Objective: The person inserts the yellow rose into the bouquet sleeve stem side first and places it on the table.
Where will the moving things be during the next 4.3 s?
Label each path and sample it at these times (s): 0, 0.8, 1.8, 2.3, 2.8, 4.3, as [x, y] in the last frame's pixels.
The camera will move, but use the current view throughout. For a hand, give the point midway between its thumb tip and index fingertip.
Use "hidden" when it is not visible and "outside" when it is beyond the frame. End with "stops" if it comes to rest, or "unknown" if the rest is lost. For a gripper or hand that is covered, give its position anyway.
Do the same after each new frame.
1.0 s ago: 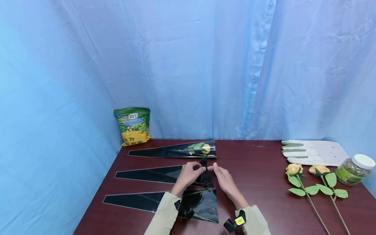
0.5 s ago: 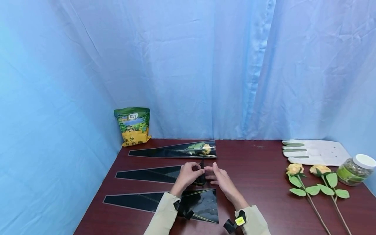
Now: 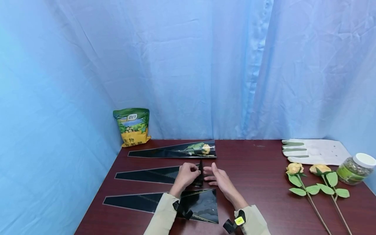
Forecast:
right hand: [211, 165] [206, 167] [214, 170] [215, 172] [214, 171] [250, 173]

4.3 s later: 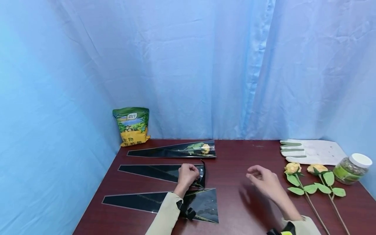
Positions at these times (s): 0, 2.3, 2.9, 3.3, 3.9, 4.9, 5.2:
yellow rose with stem: [303, 187] [301, 186] [301, 182] [301, 176] [300, 166] [292, 160] [287, 159]
right hand: [249, 172] [312, 206] [302, 194] [297, 185] [295, 173] [281, 161] [275, 157]

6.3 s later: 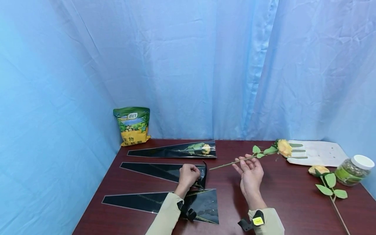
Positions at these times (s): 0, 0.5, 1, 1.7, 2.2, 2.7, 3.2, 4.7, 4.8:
yellow rose with stem: [254, 157] [242, 155] [241, 156] [234, 160] [230, 160] [228, 160] [228, 160] [215, 163] [215, 163]
left hand: [202, 173] [202, 172] [204, 169] [212, 166] [213, 165] [213, 164] [213, 165] [214, 163] [215, 162]
right hand: [245, 156] [236, 155] [234, 157] [229, 159] [227, 159] [231, 159] [234, 159] [222, 164] [222, 165]

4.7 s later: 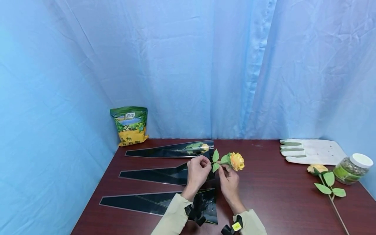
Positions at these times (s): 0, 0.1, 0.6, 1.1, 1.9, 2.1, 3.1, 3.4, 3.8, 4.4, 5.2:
right hand: [221, 164] [220, 165] [222, 162] [223, 162] [220, 164] [219, 164] [224, 163] [224, 161] [228, 159] [237, 153] [237, 160]

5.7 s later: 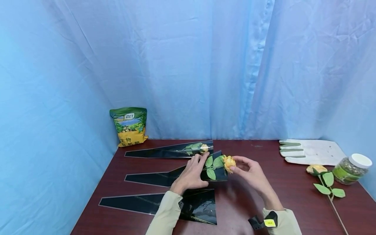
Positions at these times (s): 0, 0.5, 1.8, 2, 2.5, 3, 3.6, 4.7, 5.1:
black bouquet sleeve: [176, 176] [177, 175] [178, 175] [178, 175] [177, 174] [176, 174] [174, 174] [169, 168] [167, 168]
yellow rose with stem: [209, 168] [208, 168] [208, 169] [208, 169] [207, 167] [206, 167] [206, 168] [196, 167] [194, 167]
left hand: [212, 166] [213, 167] [214, 167] [214, 167] [213, 167] [212, 166] [212, 166] [204, 164] [201, 165]
right hand: [233, 162] [231, 163] [230, 166] [230, 167] [227, 166] [221, 169] [216, 170] [212, 169] [211, 170]

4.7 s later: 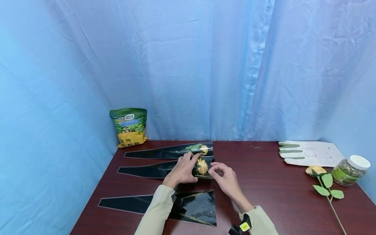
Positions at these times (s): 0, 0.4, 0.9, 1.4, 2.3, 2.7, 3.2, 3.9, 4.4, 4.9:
yellow rose with stem: [196, 168] [194, 168] [193, 167] [193, 167] [193, 167] [186, 168] stops
black bouquet sleeve: [175, 206] [175, 206] [175, 206] [175, 206] [175, 206] [175, 206] [175, 206] [175, 206] [165, 218] [163, 220]
left hand: [203, 165] [201, 166] [200, 167] [200, 168] [199, 169] [196, 165] [189, 176] [199, 204] [198, 208] [198, 208]
right hand: [212, 170] [210, 171] [213, 172] [214, 173] [214, 170] [225, 166] [231, 184] [216, 208] [215, 204] [210, 197]

